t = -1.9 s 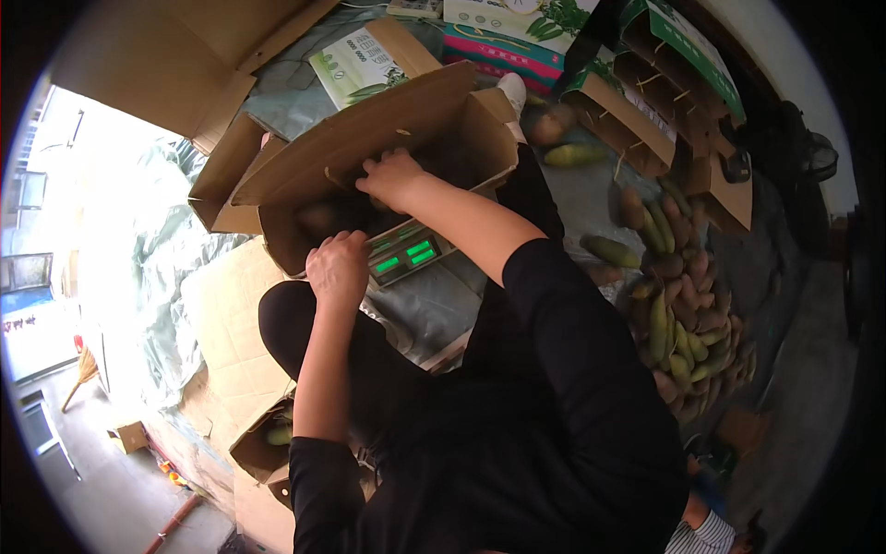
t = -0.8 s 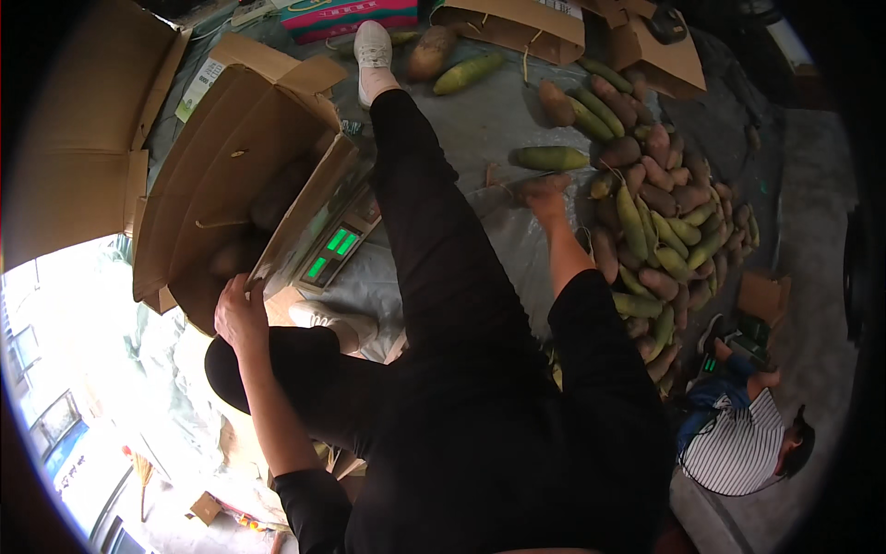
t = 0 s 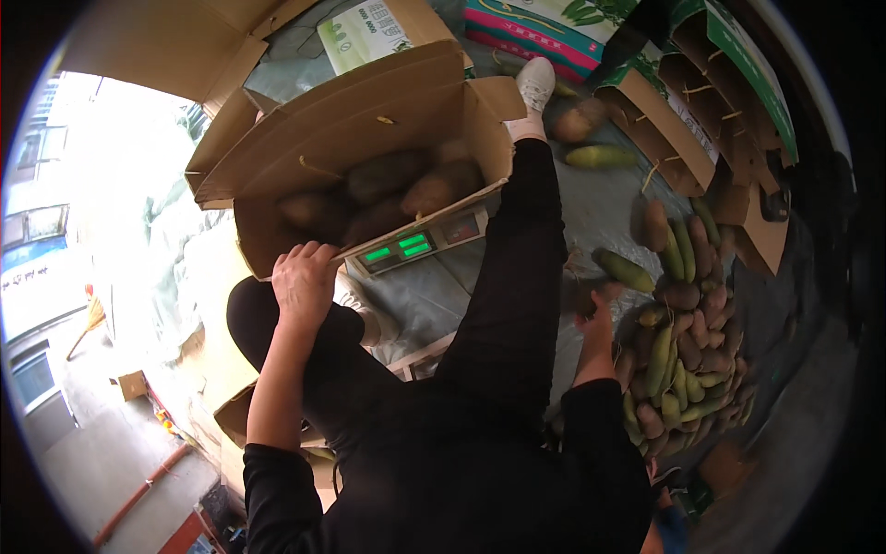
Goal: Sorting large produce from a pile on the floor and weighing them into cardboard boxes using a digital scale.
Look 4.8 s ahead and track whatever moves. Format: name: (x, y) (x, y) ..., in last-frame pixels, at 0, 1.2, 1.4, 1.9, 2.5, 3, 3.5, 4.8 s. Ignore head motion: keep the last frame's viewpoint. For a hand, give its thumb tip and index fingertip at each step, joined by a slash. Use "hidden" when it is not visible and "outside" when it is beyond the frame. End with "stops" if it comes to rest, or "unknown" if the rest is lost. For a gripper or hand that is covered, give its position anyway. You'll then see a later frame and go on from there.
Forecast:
long brown radish: (590, 294) (426, 155) (422, 167) (412, 162) stops
left hand: (337, 260)/(335, 255) (346, 251)/(338, 249) (340, 247)/(337, 251) (338, 250)/(332, 246) (331, 255)/(329, 221) (287, 252)/(277, 220) (286, 251)/(278, 222) (298, 256)/(284, 225)
right hand: (595, 290)/(594, 294) (452, 171)/(447, 125) (432, 148)/(433, 111) (593, 223)/(595, 208) (553, 360)/(551, 355) (552, 362)/(550, 357) (599, 375)/(603, 368) (594, 352)/(591, 348)

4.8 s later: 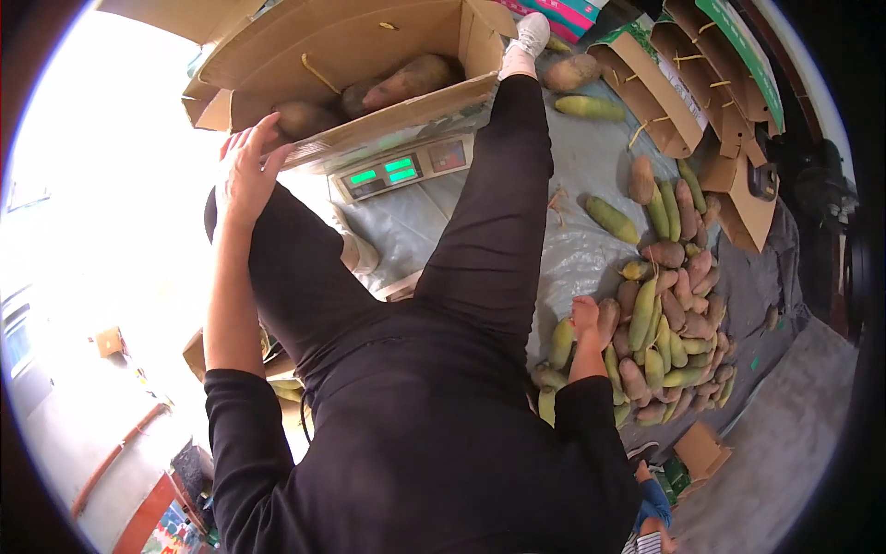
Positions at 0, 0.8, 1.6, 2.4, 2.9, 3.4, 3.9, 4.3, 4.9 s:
open cardboard produce box: (360, 76) (357, 78) (347, 74) (353, 79) (352, 80) (353, 70) (354, 73) (365, 72) (305, 85)
green radish: (562, 342) (599, 281) (428, 19) (420, 99) stops
left hand: (287, 147)/(277, 116) (283, 144)/(288, 139) (278, 148)/(288, 146) (289, 143)/(288, 137) (290, 142)/(289, 136) (282, 141)/(280, 129) (237, 121)/(222, 115) (278, 124)/(270, 135) (244, 149)/(239, 150)
right hand: (576, 303)/(573, 298) (632, 292)/(636, 285) outside (595, 139)/(593, 130) (565, 262)/(565, 257) (580, 219)/(580, 212) (562, 81)/(558, 80) (511, 59)/(525, 74) (450, 42)/(467, 46)

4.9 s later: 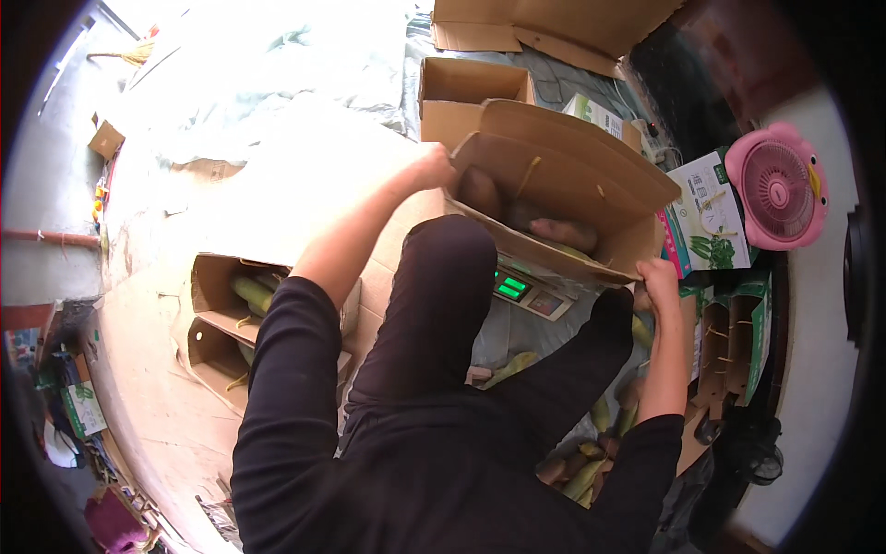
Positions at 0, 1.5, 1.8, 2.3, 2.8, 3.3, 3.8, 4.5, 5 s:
open cardboard produce box: (556, 201) (300, 225) (295, 220) (303, 204) stops
green printed cardboard box: (749, 339) (749, 339) (749, 339) (749, 339) (749, 339) (749, 339) (749, 339) (754, 336) (736, 353)
left hand: (452, 173)/(439, 164) (215, 238)/(209, 239) (228, 241)/(211, 232) (280, 230)/(263, 215) (469, 179)/(481, 156) (482, 191)/(483, 178) (488, 196)/(490, 182) (498, 203)/(502, 191) (503, 202)/(505, 190)
right hand: (641, 265)/(642, 270) (540, 286)/(537, 289) (513, 304)/(511, 307) (537, 294)/(533, 294) (555, 287)/(550, 285) (625, 284)/(620, 281) (728, 337)/(730, 335) (758, 334)/(755, 338) (744, 402)/(751, 396)

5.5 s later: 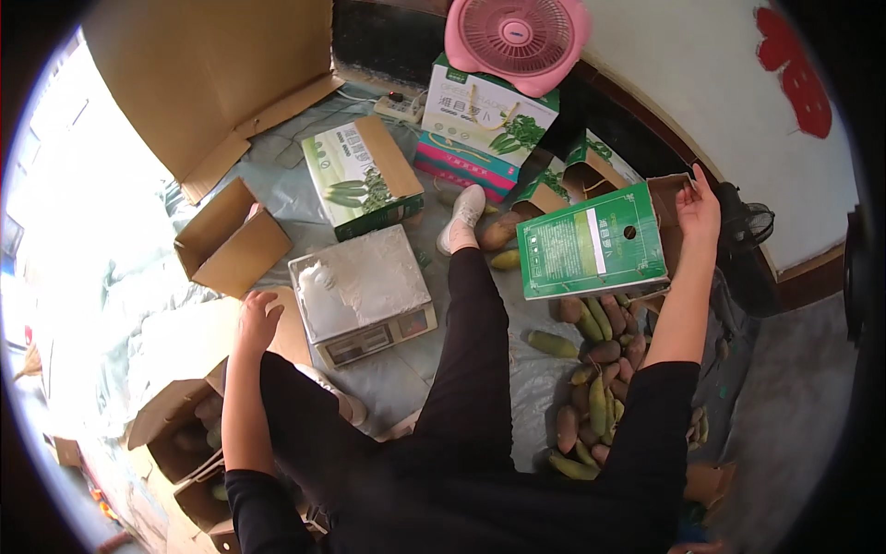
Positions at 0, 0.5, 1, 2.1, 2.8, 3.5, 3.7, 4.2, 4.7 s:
green printed cardboard box: (602, 242) (517, 215) (380, 262) (353, 248) (349, 251) (337, 249) (342, 245) (326, 240) (329, 249)
green radish: hidden hidden hidden hidden hidden hidden (530, 484) (558, 491) (553, 495)
left hand: (279, 309)/(274, 297) (271, 313)/(265, 302) (277, 311)/(269, 288) (275, 309)/(270, 284) (296, 282)/(290, 262) (293, 314)/(296, 296) (293, 303)/(292, 292) (283, 301)/(279, 287) (289, 314)/(286, 294)
right hand: (695, 179)/(694, 165) (637, 139)/(628, 111) (367, 219)/(366, 194) (373, 307)/(372, 300) (402, 307)/(401, 294) (545, 401)/(546, 397) (526, 457)/(527, 456) (531, 487)/(531, 477) (523, 485)/(525, 481)

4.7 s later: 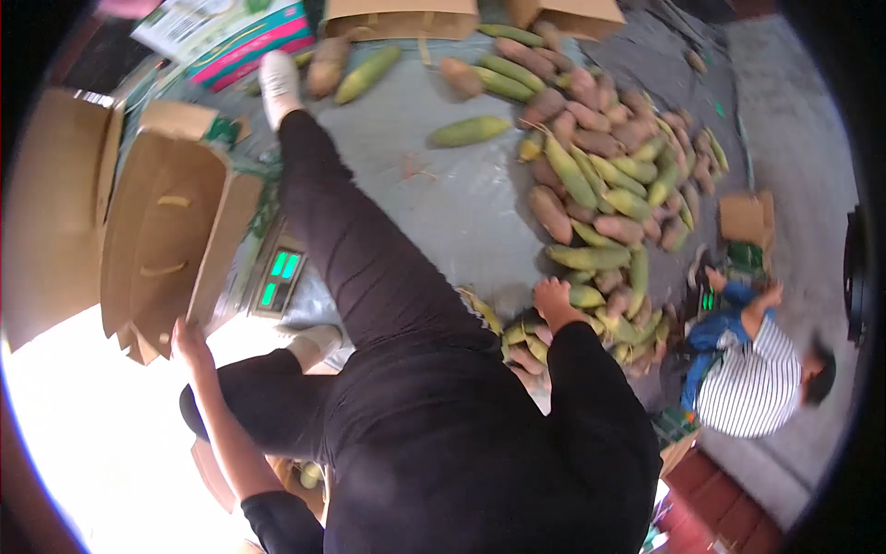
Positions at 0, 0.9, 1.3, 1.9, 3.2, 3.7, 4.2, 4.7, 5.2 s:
green printed cardboard box: (177, 249) (181, 245) (176, 249) (179, 245) (200, 206) (173, 242) (171, 239) (181, 241) (172, 245)
green radish: (579, 295) (502, 162) (223, 107) (236, 203) stops
green radish: hidden hidden hidden hidden (585, 292) (500, 195) (224, 146) (216, 215) (216, 215)
left hand: (197, 328)/(184, 315) (202, 325)/(198, 324) (204, 327)/(200, 325) (204, 323)/(200, 322) (210, 294)/(205, 292) (205, 325)/(199, 322) (206, 323)/(202, 320) (205, 320)/(200, 318) (194, 328)/(189, 325)
right hand: (541, 299)/(541, 292) (520, 159)/(532, 139) (237, 79)/(244, 40) (234, 172)/(222, 158) (571, 319)/(570, 311) (505, 211)/(515, 178) (207, 183)/(196, 121) (310, 137)/(311, 115) (545, 208)/(556, 201)

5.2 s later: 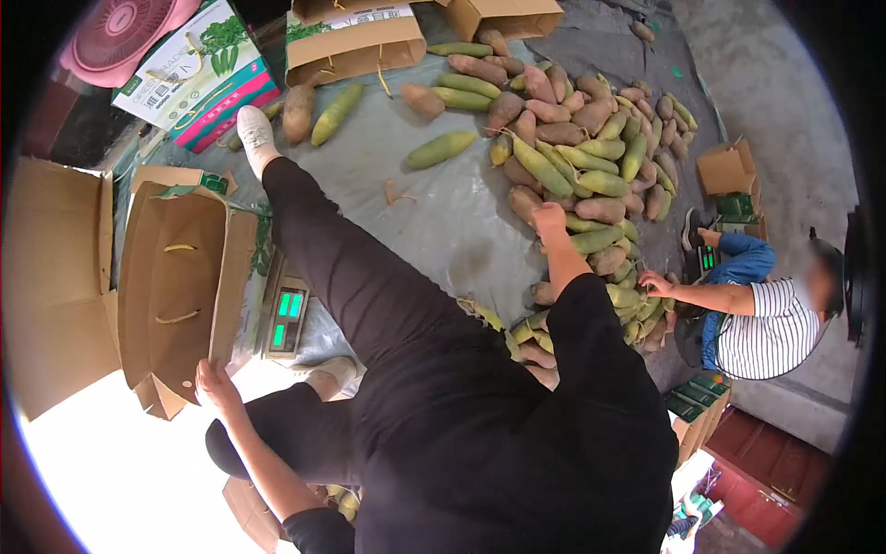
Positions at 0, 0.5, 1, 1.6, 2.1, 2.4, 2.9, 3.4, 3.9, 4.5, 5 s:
long green radish: (541, 166) (541, 166) (542, 169) (539, 168) (459, 102) (255, 156) (205, 334) (205, 334) hidden hidden hidden
left hand: (216, 367)/(211, 364) (219, 364)/(211, 361) (220, 370)/(213, 367) (225, 364)/(222, 364) (227, 360)/(226, 358) (225, 359)/(227, 357) (227, 356)/(228, 356) (225, 363)/(220, 361) (218, 362)/(210, 358) stops
right hand: (533, 209)/(542, 202) (567, 193)/(569, 206) (568, 182)/(564, 193) (564, 175)/(562, 180) (503, 100)/(523, 76) (277, 148)/(276, 84) (199, 340)/(179, 339) (376, 190)/(369, 179) (487, 294)/(488, 292) (561, 257)/(558, 249) (563, 263)/(561, 260)

